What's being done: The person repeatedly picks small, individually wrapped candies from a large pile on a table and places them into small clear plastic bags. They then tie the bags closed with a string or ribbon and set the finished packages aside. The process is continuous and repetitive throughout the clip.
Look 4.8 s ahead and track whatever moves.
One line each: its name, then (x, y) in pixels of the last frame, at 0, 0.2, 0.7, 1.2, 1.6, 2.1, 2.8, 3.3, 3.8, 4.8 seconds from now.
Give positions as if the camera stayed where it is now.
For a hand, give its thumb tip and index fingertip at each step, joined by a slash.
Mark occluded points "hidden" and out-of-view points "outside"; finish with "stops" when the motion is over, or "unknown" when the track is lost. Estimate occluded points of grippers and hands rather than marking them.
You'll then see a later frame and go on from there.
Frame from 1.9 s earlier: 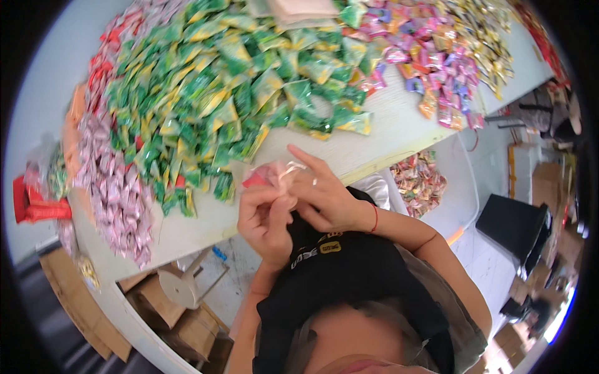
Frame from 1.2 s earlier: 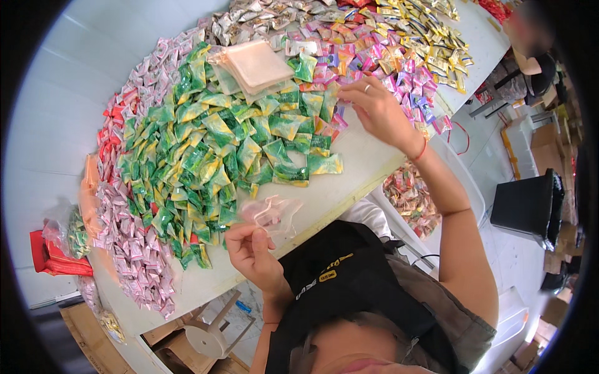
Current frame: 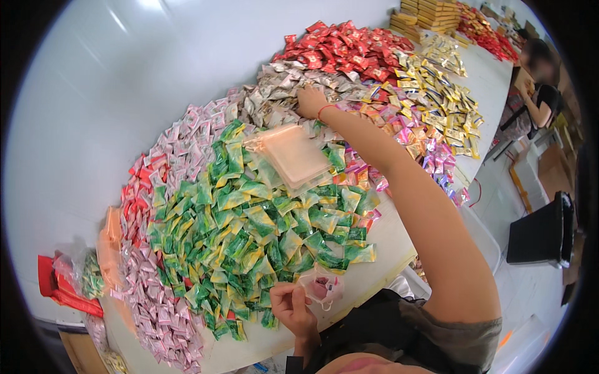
sheer pink drawstring bag: (321, 285) (323, 289) (312, 291) (319, 293) (313, 310) (338, 307) (341, 300) (339, 297) (330, 300) (327, 300)
handful of assorted wrapped candies: hidden (312, 76) (374, 58) (440, 115) (454, 120) (380, 304) (390, 287) (390, 305) (382, 306) (373, 296)
left hand: (296, 287)/(296, 292) (298, 289)/(297, 294) (286, 290)/(285, 293) (293, 299)/(291, 300) (302, 309)/(298, 308) (358, 312)/(355, 311) (345, 309)/(343, 306) (356, 309)/(353, 307) (365, 311)/(363, 309) (348, 311)/(347, 308)
right hand: (299, 106)/(302, 98) (316, 75)/(325, 69) (369, 63)/(377, 64) (440, 121)/(441, 108) (444, 129)/(443, 114) (376, 314)/(368, 296) (376, 299)/(378, 272) (373, 313)/(384, 299) (368, 313)/(375, 306) (364, 302)/(360, 288)

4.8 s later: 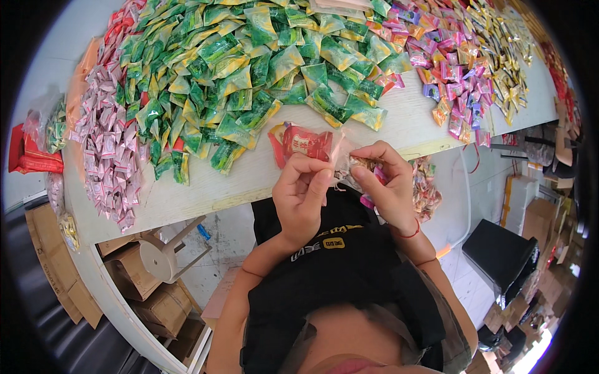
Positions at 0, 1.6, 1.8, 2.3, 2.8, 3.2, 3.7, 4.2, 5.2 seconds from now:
sheer pink drawstring bag: (307, 146) (320, 145) (320, 145) (314, 158) (319, 155) (324, 158) (334, 155) (328, 160) (309, 151)
handful of assorted wrapped candies: (365, 170) (351, 149) (354, 152) (324, 153) (310, 145) (320, 155) hidden hidden hidden
left hand: (329, 174)/(329, 168) (315, 162)/(318, 157) (320, 165)/(322, 161) (353, 190)/(354, 186) (337, 198)/(337, 191) (360, 203)/(357, 195) (334, 161)/(323, 138) (328, 166)/(319, 158) (254, 173)/(265, 174)
right hand: (352, 173)/(353, 152) (369, 172)/(374, 133) (366, 170)/(372, 125) (345, 164)/(354, 152) (353, 168)/(363, 162) (356, 152)/(378, 162) (350, 169)/(381, 170) (350, 153)/(358, 145) (344, 166)/(345, 172)

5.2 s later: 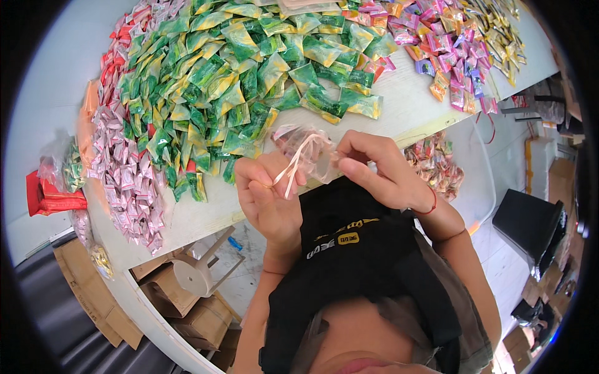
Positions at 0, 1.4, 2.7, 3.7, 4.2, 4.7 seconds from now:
sheer pink drawstring bag: (305, 152) (304, 169) hidden hidden hidden hidden
sheer pink drawstring bag: hidden hidden (329, 118) (186, 247) (194, 205) (198, 211)
left hand: (253, 183)/(266, 181) (219, 161)/(224, 167) (284, 159)/(308, 148) (186, 258)/(187, 256) (191, 217)/(191, 217) (194, 224)/(199, 223)
right hand: (344, 161)/(347, 166) (397, 133)/(411, 153) (347, 85)/(340, 107) (166, 199)/(157, 201) (124, 56)/(127, 43) (157, 18)/(168, 1)

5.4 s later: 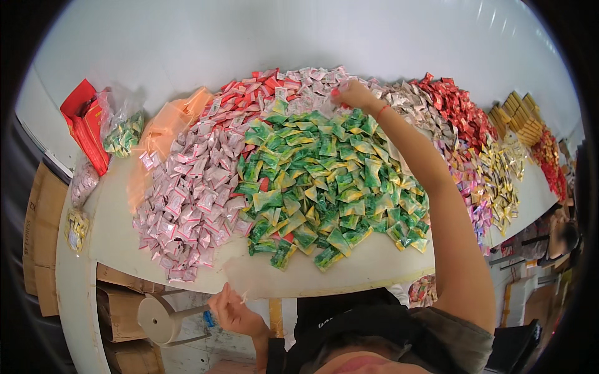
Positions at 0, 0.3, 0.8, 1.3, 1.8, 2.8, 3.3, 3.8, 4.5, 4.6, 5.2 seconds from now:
sheer pink drawstring bag: (245, 278) (250, 271) (265, 272) (342, 249) (366, 248) (380, 252) (374, 259) (379, 256) (389, 277) (389, 277) (394, 268)
handful of pink, red and green candies: (337, 93) (334, 125) (348, 104) (392, 282) (394, 280) (401, 277) (407, 283) (417, 264) (403, 279) (399, 280) (435, 257)
left hand: (230, 296)/(227, 287) (240, 291)/(237, 288) (258, 285)/(250, 279) (350, 268)/(346, 264) (378, 282)/(379, 279) (383, 288)/(383, 286) (382, 284)/(379, 280) (367, 260)/(363, 259) (382, 269)/(373, 262) (382, 268)/(373, 261) (382, 267)/(383, 263)
right hand: (333, 101)/(339, 101) (338, 137)/(333, 127) (349, 113)/(350, 109) (388, 289)/(385, 276) (390, 282)/(388, 272) (401, 275)/(398, 267) (394, 283)/(395, 255) (416, 268)/(411, 248) (393, 281)/(401, 269) (392, 281)/(398, 269) (426, 265)/(424, 254)

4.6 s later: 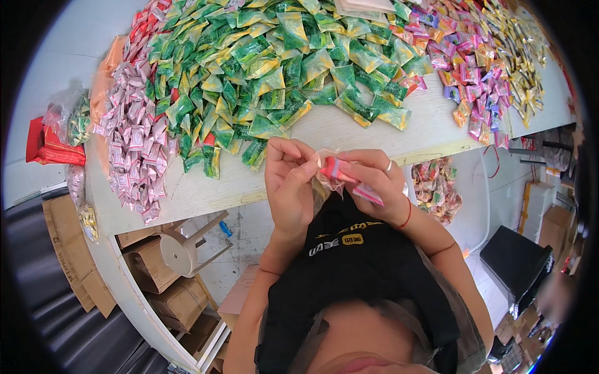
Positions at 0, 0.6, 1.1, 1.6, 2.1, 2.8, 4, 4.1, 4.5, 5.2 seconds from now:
sheer pink drawstring bag: (326, 178) (331, 163) (316, 163) (335, 150) (339, 136) (328, 134) (337, 123) (337, 125) (334, 124) (313, 130)
handful of pink, red and green candies: (350, 180) (402, 147) (318, 153) hidden hidden hidden hidden hidden hidden hidden
handful of red, yellow and brown candies: hidden hidden hidden hidden hidden hidden hidden hidden outside (470, 7)
brown and white wrapped candy: hidden hidden hidden hidden hidden hidden (460, 28) (430, 43) stops
left hand: (312, 164)/(294, 155) (311, 163)/(308, 157) (301, 162)/(304, 138) (324, 172)/(332, 147) (301, 150)/(303, 119) (301, 145)/(304, 117) (318, 127)/(321, 99) (317, 127)/(319, 99) (311, 134)/(315, 103) (305, 149)/(293, 118)
right hand: (343, 179)/(343, 164) (385, 161)/(380, 140) (332, 158)/(331, 148) (337, 183)/(330, 158) outside (442, 4)/(447, 8) (493, 30)/(487, 20) (487, 36)/(482, 25) outside (470, 4)/(471, 17)

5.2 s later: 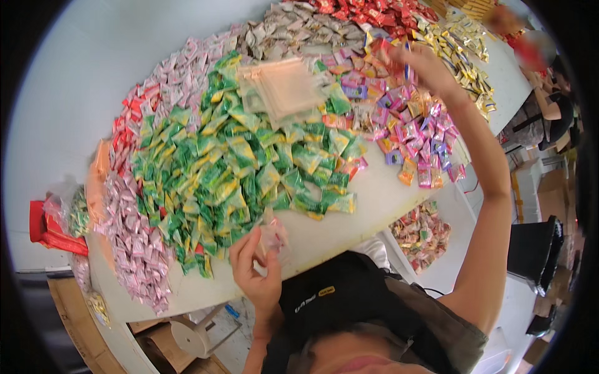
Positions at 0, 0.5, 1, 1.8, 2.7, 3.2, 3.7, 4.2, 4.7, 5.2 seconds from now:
sheer pink drawstring bag: (273, 237) (306, 246) (298, 237) (294, 240) (308, 256) (298, 249) (293, 244) (322, 235) (305, 252) (297, 247)
handful of red, yellow and brown candies: (395, 60) (339, 256) (320, 261) (326, 258) (345, 241) (326, 257) (320, 255) (330, 241) hidden hidden
left hand: (271, 252)/(256, 232) (321, 271)/(331, 250) (304, 265)/(301, 242) (299, 264)/(299, 240) (291, 259)/(267, 234) (296, 253)/(274, 235) (307, 260)/(286, 244) (336, 267)/(330, 260) (310, 260)/(283, 249) (299, 255)/(270, 231)
right hand: (394, 58)/(399, 70) (331, 248)/(326, 253) (323, 248)/(314, 226) (320, 264)/(316, 245) (364, 257)/(342, 220) (315, 265)/(329, 247) (324, 264)/(318, 249) (324, 247)/(337, 228) (323, 260)/(318, 243) (311, 259)/(312, 251)

